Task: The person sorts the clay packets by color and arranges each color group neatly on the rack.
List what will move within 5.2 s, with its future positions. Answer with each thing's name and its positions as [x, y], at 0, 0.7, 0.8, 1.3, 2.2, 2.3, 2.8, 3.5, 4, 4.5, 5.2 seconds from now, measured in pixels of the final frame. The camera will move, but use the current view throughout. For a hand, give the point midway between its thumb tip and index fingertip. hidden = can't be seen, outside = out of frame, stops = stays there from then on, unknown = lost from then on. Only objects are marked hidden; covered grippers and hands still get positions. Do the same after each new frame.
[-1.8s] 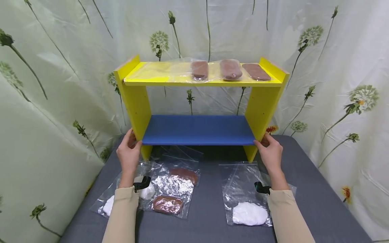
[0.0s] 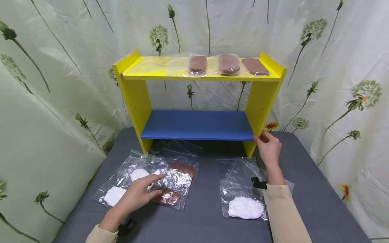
brown clay packet in clear bag: [168, 196] [167, 196] [167, 196] [170, 192] [170, 175] [170, 172] [170, 158] [164, 128] [154, 98] [141, 58] [143, 45]
left hand: [161, 185] [163, 198] [163, 199] [161, 193] [161, 178] [162, 176] [161, 164] [153, 136] [144, 105] [134, 66] [138, 50]

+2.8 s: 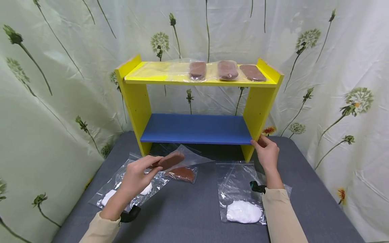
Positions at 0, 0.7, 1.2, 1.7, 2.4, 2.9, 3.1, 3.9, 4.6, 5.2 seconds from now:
brown clay packet in clear bag: [170, 161] [164, 131] [155, 101] [143, 63] [145, 50] [151, 68] stops
left hand: [161, 167] [154, 138] [145, 108] [136, 70] [141, 55] [140, 64] [142, 69] [137, 73] [149, 110] [161, 143]

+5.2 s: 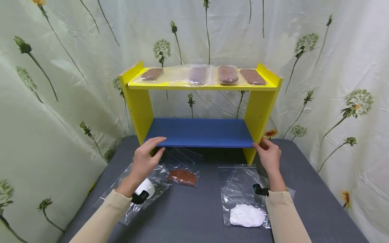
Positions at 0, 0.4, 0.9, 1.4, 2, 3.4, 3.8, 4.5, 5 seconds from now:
brown clay packet in clear bag: [182, 178] [182, 178] [182, 178] [184, 178] [185, 177] [185, 169] [186, 165] [188, 160] [189, 152]
left hand: [163, 144] [171, 158] [177, 173] [179, 177] [180, 179] [179, 170] [179, 167] [181, 163] [181, 155]

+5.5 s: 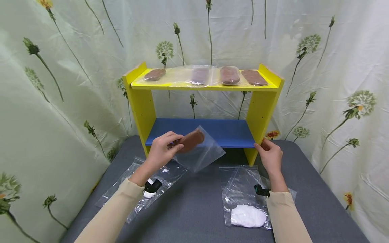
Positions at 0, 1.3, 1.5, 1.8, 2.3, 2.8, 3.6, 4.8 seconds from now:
brown clay packet in clear bag: [190, 141] [182, 57] [180, 43] [178, 45] [180, 68] [182, 73] stops
left hand: [182, 144] [176, 62] [175, 50] [175, 48] [174, 68] [178, 71] [180, 75] [168, 68]

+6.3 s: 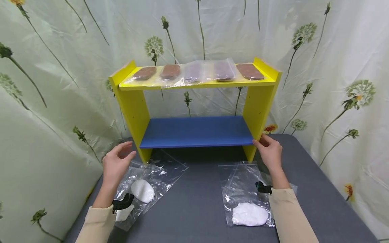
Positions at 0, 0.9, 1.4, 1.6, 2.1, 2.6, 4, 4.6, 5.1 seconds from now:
oval white clay packet in clear bag: [142, 190] [143, 191] [143, 191] [145, 190] [151, 178] [150, 170] [157, 148] [152, 134] [154, 135]
left hand: [130, 147] [136, 194] [138, 191] [139, 190] [144, 179] [141, 171] [150, 153] [147, 140] [146, 136]

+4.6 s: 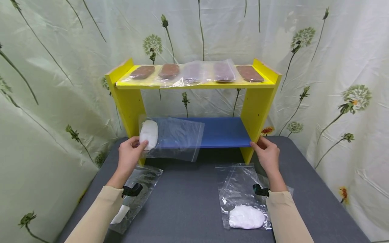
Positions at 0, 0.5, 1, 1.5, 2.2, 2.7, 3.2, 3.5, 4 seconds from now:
left hand: [144, 141] [143, 136] [157, 144] [154, 141] [153, 140] [150, 154] [140, 179] [135, 189] [115, 208]

